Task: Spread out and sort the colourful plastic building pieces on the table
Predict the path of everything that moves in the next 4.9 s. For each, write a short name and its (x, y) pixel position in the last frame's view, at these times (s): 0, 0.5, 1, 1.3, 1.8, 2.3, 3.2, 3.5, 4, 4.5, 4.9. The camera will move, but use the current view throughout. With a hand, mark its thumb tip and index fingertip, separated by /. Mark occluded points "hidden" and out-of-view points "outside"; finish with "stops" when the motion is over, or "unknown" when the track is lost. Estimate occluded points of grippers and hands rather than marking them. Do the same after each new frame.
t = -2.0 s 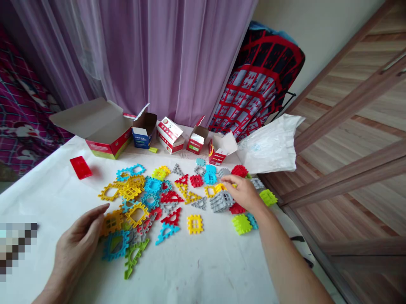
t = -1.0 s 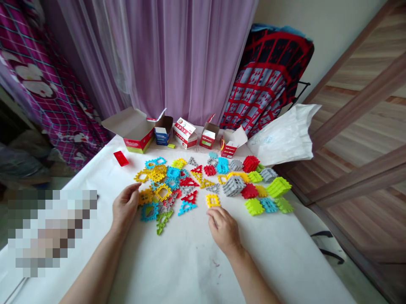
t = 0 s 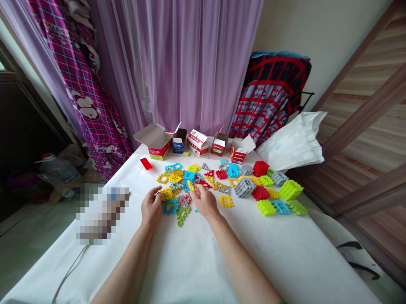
yellow square frame piece: (191, 186) (208, 204) (219, 201) (228, 201) stops
blue square piece with round hole: (170, 206) (170, 206) (170, 206) (170, 206) (170, 206) (170, 206) (170, 206) (170, 206) (175, 212) (183, 210) (189, 192)
green triangle piece: (183, 215) (183, 215) (183, 215) (183, 215) (183, 215) (183, 215) (183, 215) (183, 215) (183, 215) (193, 214) (201, 197)
yellow square window piece: (166, 194) (166, 194) (166, 194) (166, 194) (166, 194) (166, 194) (166, 194) (166, 194) (171, 196) (179, 196) (181, 177)
left hand: (160, 193)/(162, 187) (164, 192)/(164, 187) (165, 191)/(164, 188) (166, 191)/(164, 187) (167, 191)/(165, 187) (166, 191)/(165, 187) (166, 191)/(165, 187) (163, 192)/(164, 187) (172, 200)/(164, 188) (190, 216)/(181, 192) (197, 192)/(187, 176)
right hand: (191, 191)/(192, 188) (216, 207)/(215, 203) (219, 207)/(224, 202) (230, 206)/(237, 204) (226, 203)/(233, 202) (225, 204)/(232, 202) (225, 204)/(232, 202) (228, 203)/(233, 203) (232, 204)/(233, 201) (233, 204)/(231, 200) (232, 205)/(229, 200)

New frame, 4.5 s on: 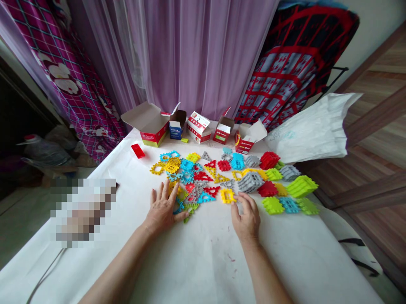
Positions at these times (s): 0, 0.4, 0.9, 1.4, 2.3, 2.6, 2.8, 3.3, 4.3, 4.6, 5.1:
blue square piece with round hole: (179, 205) (186, 186) (184, 186) (187, 183) (187, 186) (186, 182) (188, 183) (188, 186) (277, 186) (293, 200) (290, 200)
green triangle piece: (190, 211) (200, 192) stops
yellow square window piece: (175, 189) (177, 168) (180, 172) stops
left hand: (187, 212)/(178, 185) (196, 186)/(185, 167) (155, 171)/(157, 167) (165, 172)/(166, 168) (184, 187)/(181, 188) (183, 185)/(179, 188) (184, 186)/(180, 189) (184, 185)/(182, 187) (183, 181)/(183, 183) (185, 182)/(183, 184) (183, 180)/(181, 183)
right hand: (235, 202)/(234, 197) (234, 203)/(231, 197) (190, 196)/(191, 188) (184, 190)/(189, 182) (199, 181)/(193, 189) (195, 186)/(197, 182) (193, 187)/(196, 183) (195, 187)/(196, 184) (273, 195)/(282, 188) (300, 209)/(306, 204) (294, 210)/(299, 205)

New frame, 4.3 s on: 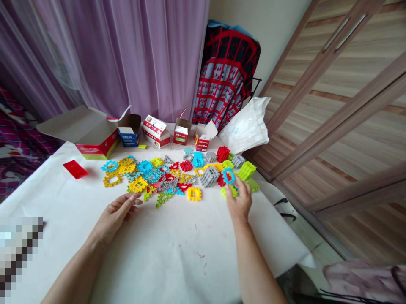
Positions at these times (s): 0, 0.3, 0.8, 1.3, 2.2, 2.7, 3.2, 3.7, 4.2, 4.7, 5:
blue square piece with round hole: (228, 177) (243, 185) (242, 185) stops
blue square frame piece: hidden hidden hidden hidden (145, 166) (145, 166) (145, 166) (145, 166) (143, 168) (159, 187) (178, 194)
left hand: (138, 196)/(142, 197) (141, 196)/(142, 198) (139, 194)/(140, 197) (141, 197)/(139, 197) (142, 197)/(139, 197) (142, 197)/(139, 197) (139, 197)/(138, 201) (127, 193)/(131, 196) (127, 190)/(133, 195) (132, 192)/(133, 191) (132, 193)/(135, 192)
right hand: (226, 185)/(232, 177) (248, 190)/(251, 185) (245, 193)/(247, 187) (244, 193)/(246, 187) (243, 193)/(245, 188) (243, 192)/(247, 187) (241, 194)/(237, 191) (165, 185)/(160, 181) (147, 173)/(141, 164) (162, 182)/(157, 189) (174, 192)/(174, 190)

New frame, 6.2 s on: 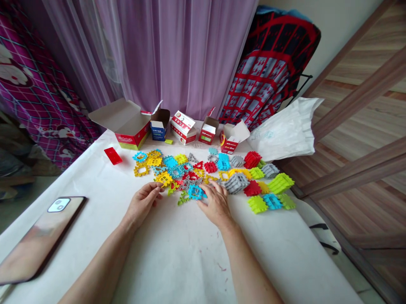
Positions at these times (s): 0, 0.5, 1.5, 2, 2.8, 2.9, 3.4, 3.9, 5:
blue square frame piece: (196, 193) (196, 191) (194, 190) (205, 189) (276, 197) (276, 198) (272, 197) stops
right hand: (199, 199)/(198, 186) (200, 200)/(196, 187) (195, 197)/(199, 188) (207, 198)/(213, 186) (281, 204)/(301, 197) (280, 205)/(300, 198) (277, 205)/(295, 196) (275, 205)/(293, 196) (276, 205)/(291, 196)

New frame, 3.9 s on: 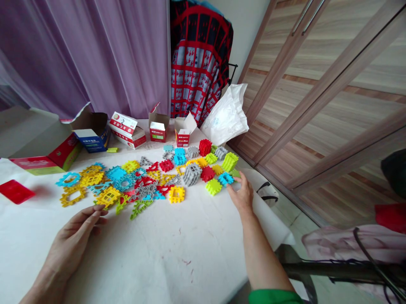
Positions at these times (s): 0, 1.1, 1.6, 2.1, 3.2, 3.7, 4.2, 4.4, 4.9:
solid blue square piece: (116, 173) (116, 173) (116, 173) (116, 173) (120, 170) (151, 194) stops
left hand: (99, 212)/(104, 209) (97, 211)/(103, 209) (99, 213)/(103, 210) (92, 212)/(100, 210) (82, 208)/(92, 207) (85, 207)/(92, 206) stops
right hand: (228, 184)/(239, 172) (229, 184)/(238, 172) (228, 183)/(231, 176) (148, 197)/(141, 197) (125, 172)/(125, 174) (159, 185)/(154, 184) (154, 201)/(149, 190) (155, 199)/(149, 187) (155, 200)/(151, 190)

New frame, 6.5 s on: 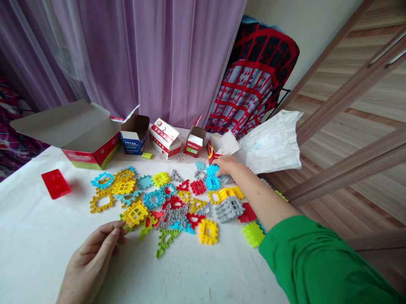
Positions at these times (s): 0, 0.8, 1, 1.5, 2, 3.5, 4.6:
left hand: (124, 229)/(124, 227) (124, 229)/(123, 228) (124, 228)/(124, 227) (125, 230)/(125, 227) (122, 231)/(128, 225) (127, 233)/(131, 223) (128, 256)/(130, 245)
right hand: (217, 175)/(212, 167) (217, 176)/(211, 168) (218, 176)/(212, 169) (217, 171)/(213, 169) (217, 193)/(211, 177) (175, 249)/(172, 248) (182, 247)/(177, 247)

